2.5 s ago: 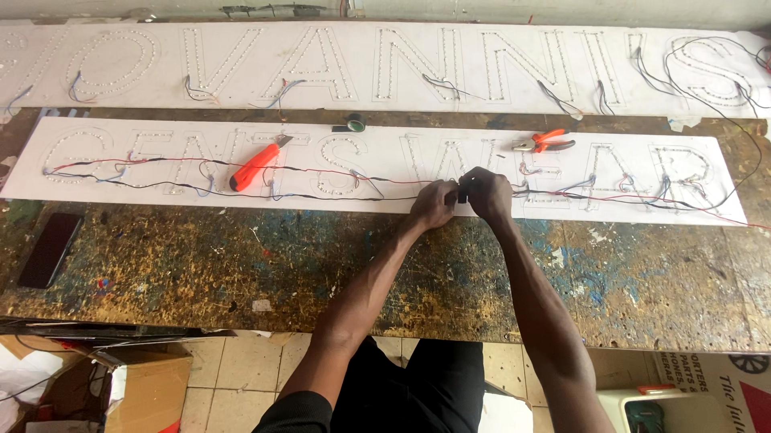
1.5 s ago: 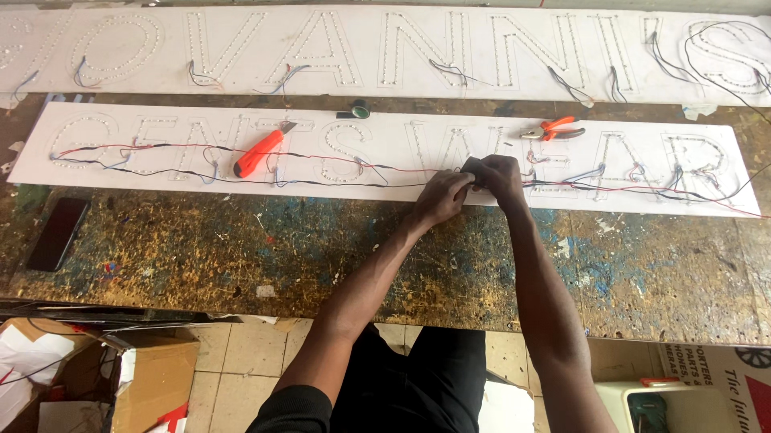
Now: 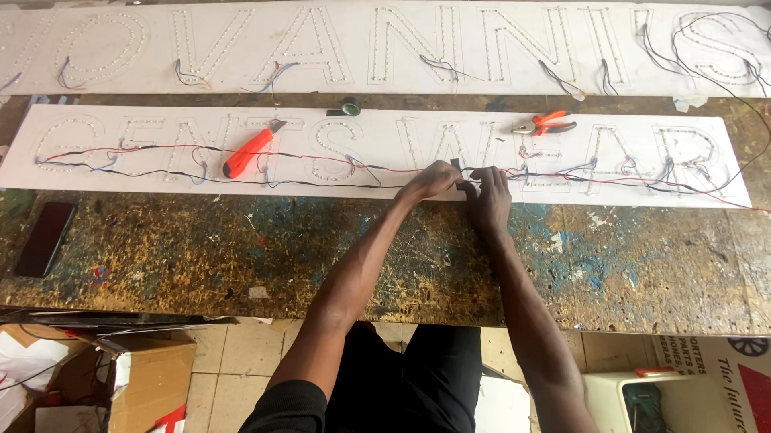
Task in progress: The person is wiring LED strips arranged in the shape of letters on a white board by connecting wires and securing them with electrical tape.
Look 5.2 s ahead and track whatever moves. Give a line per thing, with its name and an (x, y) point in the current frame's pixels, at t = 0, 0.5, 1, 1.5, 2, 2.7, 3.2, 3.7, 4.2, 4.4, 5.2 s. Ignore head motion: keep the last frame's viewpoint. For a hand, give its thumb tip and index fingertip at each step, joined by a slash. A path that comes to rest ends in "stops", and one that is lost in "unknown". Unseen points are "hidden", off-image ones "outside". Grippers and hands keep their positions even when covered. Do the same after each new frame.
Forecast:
strip of black electrical tape: (460, 178) (464, 180) (460, 186) (471, 175) (471, 172) (478, 173) (477, 172) (475, 174) (474, 178) (475, 176) (471, 184)
left hand: (464, 169)/(450, 189) (470, 166)/(456, 185) (468, 162)/(456, 181) (467, 173)/(470, 184) (462, 192)/(466, 192) (468, 182)/(473, 181) (469, 187)/(471, 187) (469, 182)/(474, 180) (471, 178)/(468, 194) (473, 173)/(476, 189) (468, 176)/(472, 187)
right hand: (462, 184)/(474, 177) (474, 183)/(471, 172) (462, 181)/(467, 172) (479, 167)/(473, 171) (472, 172)/(467, 172) (474, 173)/(468, 167) (473, 165)/(480, 160) (479, 188)/(485, 171) (481, 185)/(484, 174) (478, 187)/(477, 180) (475, 184)/(472, 186)

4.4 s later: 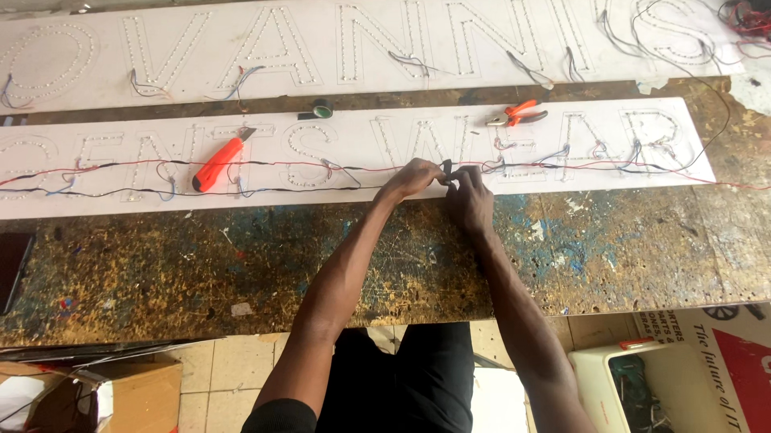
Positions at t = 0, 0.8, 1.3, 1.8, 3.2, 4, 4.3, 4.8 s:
long black wire: (376, 186) (373, 186) (372, 186) (384, 189) stops
left hand: (444, 170)/(449, 185) (441, 173)/(445, 183) (443, 168)/(441, 186) (445, 184)/(451, 183) (455, 181)/(452, 173) (448, 191)/(453, 191) (449, 188)/(453, 188) (454, 180)/(455, 180)
right hand: (450, 183)/(449, 176) (447, 181)/(445, 182) (437, 183)/(446, 166) (449, 182)/(445, 180) (455, 165)/(454, 166) (466, 171)/(471, 162) (458, 191)/(462, 169) (463, 186)/(466, 168)

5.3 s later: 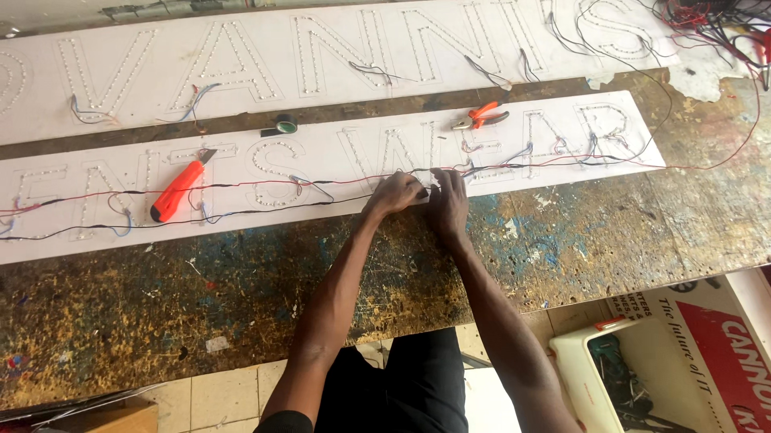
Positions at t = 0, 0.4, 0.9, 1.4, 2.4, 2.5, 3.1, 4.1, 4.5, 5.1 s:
strip of black electrical tape: (424, 192) (419, 191) (423, 188) (429, 187) (428, 181) (429, 180) (431, 177) (427, 174) (421, 184) (404, 187)
long black wire: (360, 197) (360, 197) (360, 198) (364, 198) (368, 196) (369, 195) (369, 193) (361, 199) (356, 199) (342, 197)
left hand: (419, 186)/(423, 191) (416, 183)/(419, 194) (417, 183)/(417, 198) (427, 191)/(431, 193) (423, 193)/(425, 195) (425, 192)/(426, 193) (427, 186)/(432, 182) (419, 182)/(421, 182) (415, 181)/(421, 182) (402, 178)/(401, 191)
right hand: (433, 183)/(432, 169) (415, 191)/(421, 171) (428, 184)/(424, 186) (435, 181)/(426, 183) (433, 178)/(429, 176) (433, 177)/(428, 175) (428, 176)/(427, 175) (434, 184)/(434, 178) (430, 182)/(426, 180) (403, 184)/(410, 186)

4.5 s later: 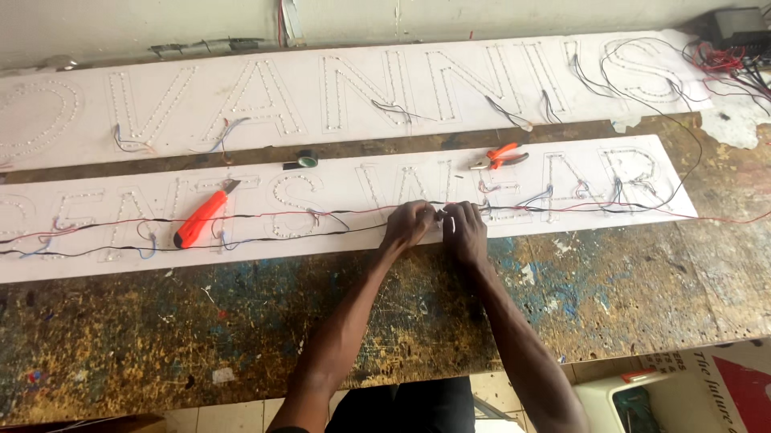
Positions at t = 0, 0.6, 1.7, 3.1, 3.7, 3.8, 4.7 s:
strip of black electrical tape: (438, 215) (422, 216) (422, 212) (424, 209) (425, 217) (426, 217) (431, 219)
left hand: (433, 212)/(439, 213) (421, 207)/(419, 220) (422, 217)/(423, 219) (426, 216)/(427, 214) (426, 224)/(428, 216) (423, 220)/(425, 216) (432, 221)/(432, 221)
right hand: (448, 214)/(443, 212) (421, 214)/(428, 216) (425, 206)/(420, 207) (434, 219)/(434, 212) (434, 218)/(430, 216) (434, 218)/(432, 218) (428, 224)/(427, 223)

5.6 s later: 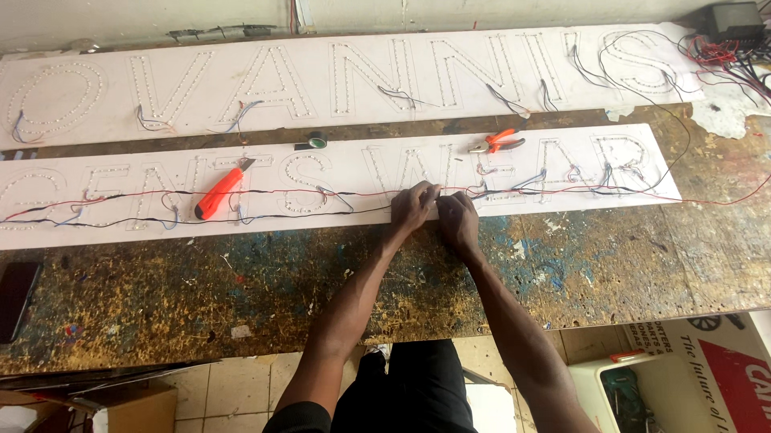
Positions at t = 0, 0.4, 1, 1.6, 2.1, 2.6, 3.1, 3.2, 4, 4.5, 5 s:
left hand: (437, 186)/(434, 197) (438, 202)/(438, 195) (438, 200)/(436, 208) (433, 198)/(434, 191) (433, 211)/(435, 202) (424, 205)/(437, 190) (431, 202)/(440, 194) (431, 204)/(439, 197) (433, 198)/(435, 199) (431, 195)/(431, 196) (422, 200)/(431, 176)

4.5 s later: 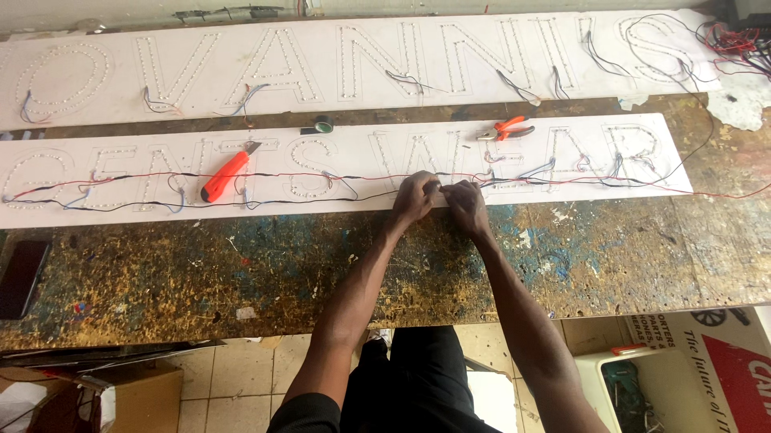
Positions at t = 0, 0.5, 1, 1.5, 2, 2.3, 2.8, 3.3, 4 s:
strip of black electrical tape: (440, 188) (439, 191) (442, 192) (441, 194) (442, 190) (441, 195) (440, 195) (442, 201) (443, 203)
left hand: (438, 181)/(439, 182) (429, 186)/(439, 161) (433, 194)/(441, 177) (426, 186)/(439, 181) (443, 194)/(443, 196) (441, 194)/(443, 196) (440, 185)/(439, 188) (441, 199)/(437, 177) (439, 202)/(442, 202)
right hand: (444, 193)/(441, 189) (446, 194)/(443, 191) (446, 190)/(441, 188) (438, 190)/(434, 188) (436, 189)/(429, 182) (442, 194)/(438, 197) (443, 194)/(441, 196) (446, 203)/(444, 204) (443, 201)/(443, 207)

